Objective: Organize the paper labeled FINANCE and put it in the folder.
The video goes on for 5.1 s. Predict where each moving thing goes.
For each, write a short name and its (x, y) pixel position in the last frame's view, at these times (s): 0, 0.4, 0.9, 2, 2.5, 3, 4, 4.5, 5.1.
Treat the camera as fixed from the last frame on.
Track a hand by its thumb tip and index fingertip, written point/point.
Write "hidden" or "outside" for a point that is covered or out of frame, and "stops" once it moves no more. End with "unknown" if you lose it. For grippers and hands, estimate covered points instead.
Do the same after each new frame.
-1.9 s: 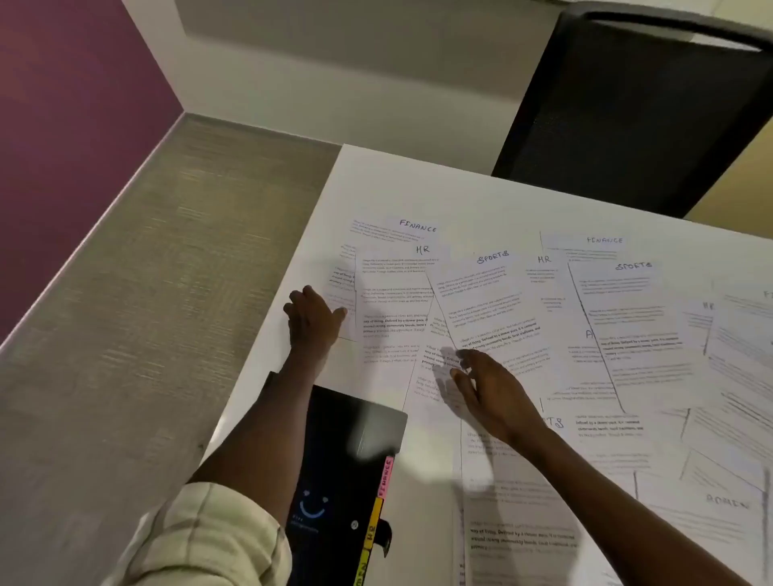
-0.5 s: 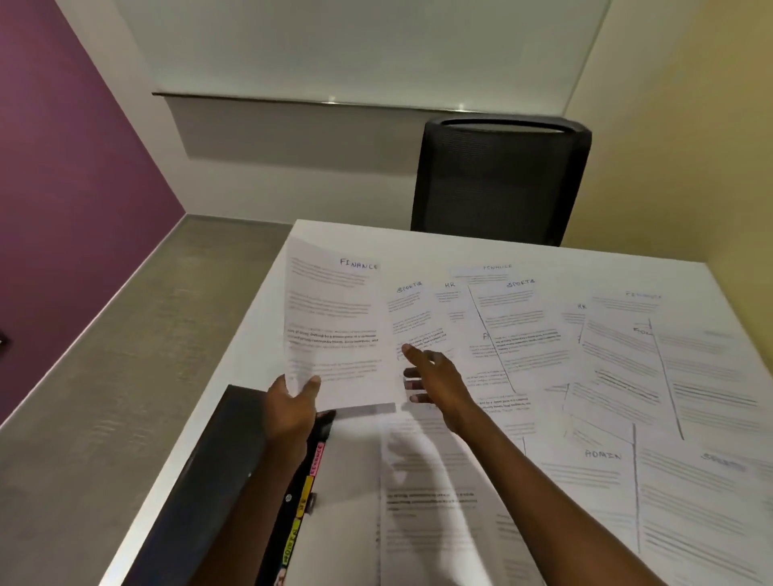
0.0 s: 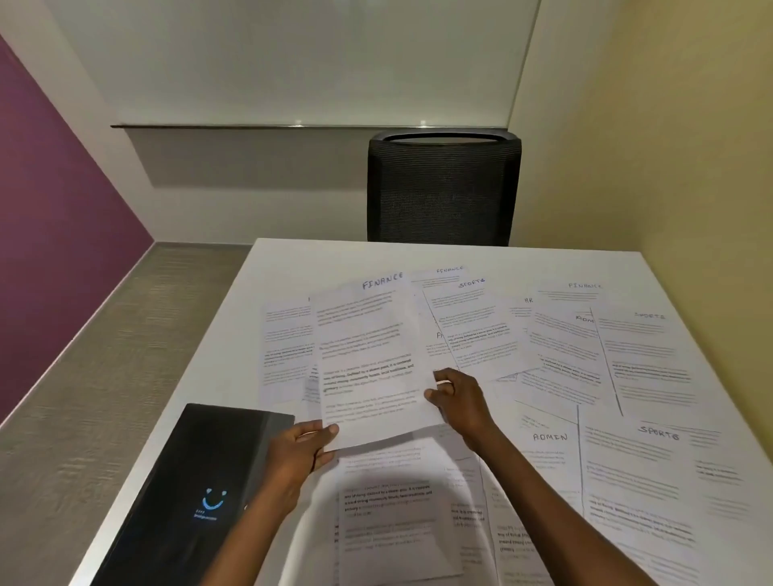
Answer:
paper sheet labeled FINANCE: (373, 360) (397, 367) (385, 341) (368, 311) (336, 288) (348, 265) hidden hidden hidden
paper sheet labeled FINANCE: (437, 282) (437, 282) (437, 282) (436, 262) (451, 212) (440, 280) (481, 359) (479, 413) (453, 405)
left hand: (336, 433)/(331, 428) (361, 371)/(355, 388) (368, 333)/(370, 328) (351, 312)/(352, 305) (316, 280)/(317, 274) (366, 273)/(377, 267) (455, 357)/(447, 342) (471, 427)/(449, 409) (452, 404)/(440, 385)
right hand: (428, 397)/(429, 388) (447, 404)/(448, 403) (451, 335)/(450, 337) (448, 244)/(456, 241) (462, 191)/(469, 186) (463, 199)/(471, 189) (514, 367)/(515, 345) (507, 434)/(511, 411) (508, 428)/(519, 441)

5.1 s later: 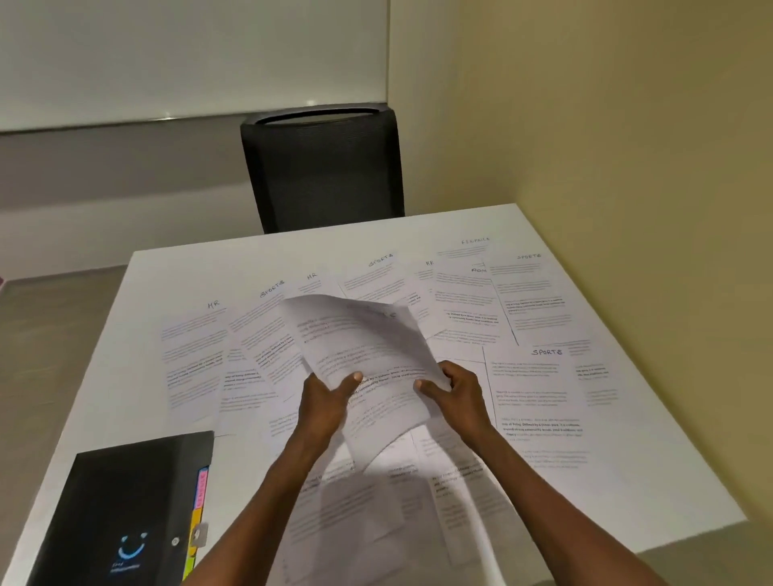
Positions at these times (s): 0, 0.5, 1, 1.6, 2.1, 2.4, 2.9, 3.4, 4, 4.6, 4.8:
paper sheet labeled FINANCE: (366, 372) (396, 352) (434, 295) (426, 268) (426, 266) (415, 262) (377, 254) (354, 284) (321, 284) hidden hidden
paper sheet labeled FINANCE: (463, 251) (463, 251) (463, 251) (463, 251) (459, 255) (461, 233) (486, 177) (457, 255) (421, 321) (445, 372) (443, 338)
left hand: (363, 371)/(350, 357) (379, 352)/(375, 340) (419, 300)/(418, 291) (417, 271)/(412, 264) (417, 271)/(413, 264) (409, 271)/(405, 263) (367, 260)/(356, 261) (335, 274)/(336, 270) (368, 322)/(381, 316) (376, 309)/(404, 328) (435, 333)/(424, 323)
right hand: (417, 379)/(429, 388) (447, 367)/(447, 358) (504, 280)/(504, 298) (484, 241)/(495, 238) (474, 245)/(483, 240) (479, 215)/(485, 213) (507, 146)/(517, 147) (460, 183)/(459, 162) (435, 224)/(436, 215) (468, 340)/(469, 326) (480, 330)/(481, 312)

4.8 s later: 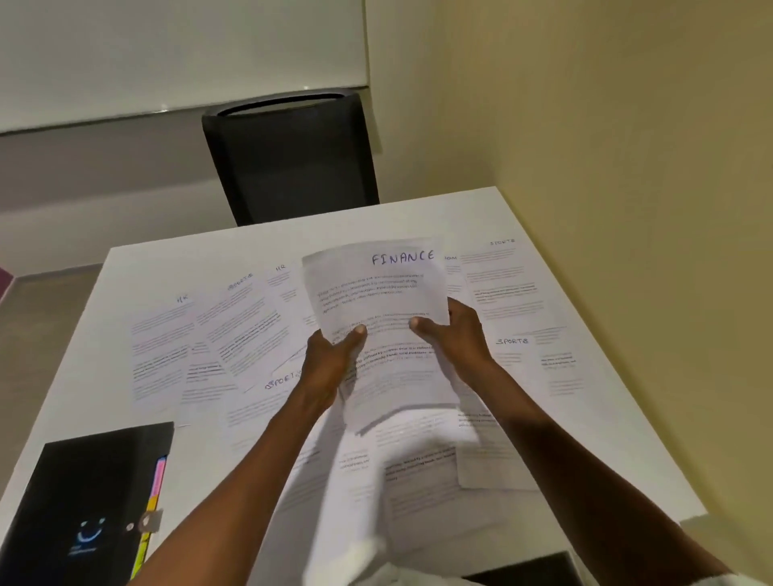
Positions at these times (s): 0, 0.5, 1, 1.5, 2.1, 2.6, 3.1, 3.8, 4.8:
paper sheet labeled FINANCE: (384, 332) (407, 361) (401, 339) (378, 345) (364, 373) (260, 407) (174, 429) (215, 396) (357, 413)
paper sheet labeled ADMIN: (420, 465) (420, 465) (420, 465) (420, 465) (420, 465) (420, 465) (420, 465) (400, 449) (461, 527)
left hand: (366, 328)/(359, 317) (395, 381)/(372, 365) (383, 354)/(370, 349) (359, 354)/(353, 349) (336, 375)/(334, 375) (236, 415)/(234, 414) (159, 438)/(159, 443) (199, 393)/(195, 400) (331, 414)/(324, 404)
right hand: (412, 324)/(417, 305) (427, 376)/(433, 354) (432, 356)/(434, 343) (423, 356)/(423, 340) (416, 383)/(423, 386) (399, 382)/(399, 380) (346, 419)/(351, 394) (362, 428)/(399, 410) (465, 475)/(479, 448)

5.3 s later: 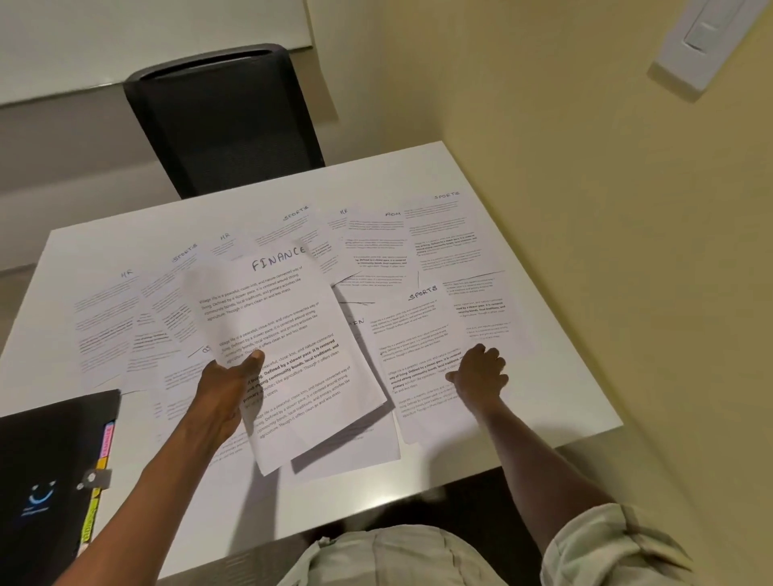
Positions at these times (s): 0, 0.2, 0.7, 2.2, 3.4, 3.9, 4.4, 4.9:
paper sheet labeled FINANCE: (287, 353) (293, 357) (306, 349) (289, 343) (323, 340) (290, 366) (278, 352) (261, 320)
paper sheet labeled FINANCE: hidden hidden hidden (428, 375) (437, 394) (431, 381) (434, 363) (295, 307)
paper sheet labeled SPORTS: (423, 362) (423, 362) (423, 362) (524, 341) stops
paper sheet labeled HR: (486, 312) (480, 317) (491, 337) hidden (465, 352) stops
left hand: (264, 355)/(260, 348) (271, 358)/(266, 355) (284, 349)/(281, 345) (271, 340)/(267, 338) (301, 339)/(298, 334) (263, 364)/(263, 359) (248, 346)/(248, 342) (283, 347)/(284, 347)
right hand: (442, 382)/(474, 365) (444, 380)/(475, 359) (444, 390)/(483, 372) (450, 370)/(461, 338) (433, 437)/(457, 415) (440, 461)/(433, 449) (438, 373)/(448, 360) (284, 350)/(287, 345)

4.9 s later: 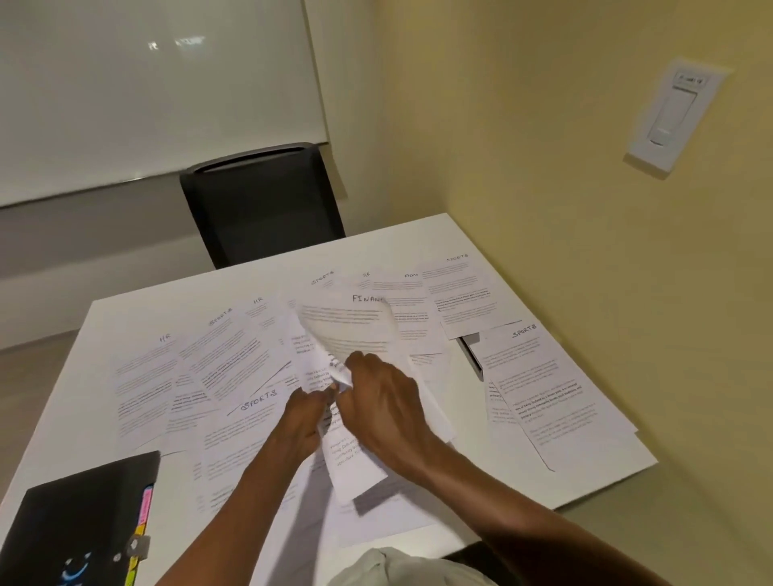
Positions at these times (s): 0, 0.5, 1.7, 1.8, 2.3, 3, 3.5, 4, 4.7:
paper sheet labeled FINANCE: (360, 350) (381, 379) (307, 380) (256, 370) (205, 384) (159, 409) (141, 411) (174, 405) (191, 390)
paper sheet labeled FINANCE: hidden hidden hidden hidden hidden (325, 526) (314, 514) (311, 519) (335, 455)
paper sheet labeled ADMIN: (393, 507) (393, 507) (393, 507) (384, 452) (422, 444) (428, 459) stops
paper sheet labeled SPORTS: (242, 465) (242, 465) (242, 465) (242, 465) (242, 465) (263, 488) (247, 498) stops
left hand: (336, 394)/(338, 393) (357, 381)/(357, 389) (267, 372)/(250, 382) (230, 384)/(217, 387) (179, 402)/(175, 399) (123, 431)/(119, 423) (108, 432)/(101, 422) (137, 424)/(135, 412) (151, 396)/(149, 384)
right hand: (354, 388)/(357, 383) (402, 359)/(411, 346) (385, 418)/(393, 388) (383, 481)/(376, 429) (401, 437)/(398, 427) (335, 493)/(354, 469) (319, 528)/(331, 511) (316, 523)/(334, 465) (368, 414)/(370, 411)

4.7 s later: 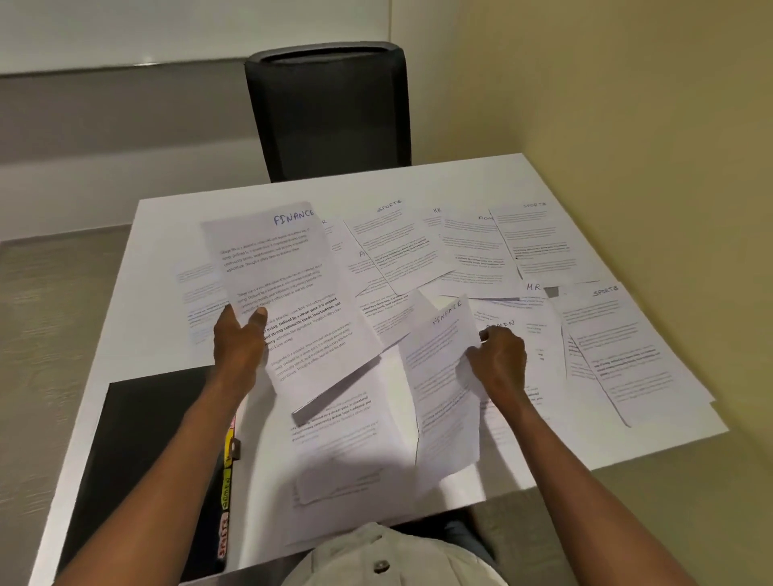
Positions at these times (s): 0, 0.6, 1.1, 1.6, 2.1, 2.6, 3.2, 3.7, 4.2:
paper sheet labeled FINANCE: (294, 308) (373, 281) hidden hidden hidden hidden hidden hidden hidden
paper sheet labeled FINANCE: (441, 389) (511, 275) (478, 287) (511, 263) (502, 300) (509, 293) (511, 292) (498, 283) (495, 289)
left hand: (262, 309)/(254, 296) (343, 270)/(335, 256) (432, 267)/(439, 270) (481, 272)/(466, 257) (475, 290)/(461, 282) (492, 291)/(469, 278) (488, 278)/(478, 270) (474, 274)/(474, 268) (477, 296)/(457, 284)
right hand: (479, 354)/(479, 352) (550, 221)/(577, 232) (507, 260)/(517, 241) (551, 254)/(556, 239) (530, 293)/(534, 278) (538, 290)/(541, 274) (540, 277)/(537, 262) (538, 270)/(531, 256) (527, 290)/(525, 277)

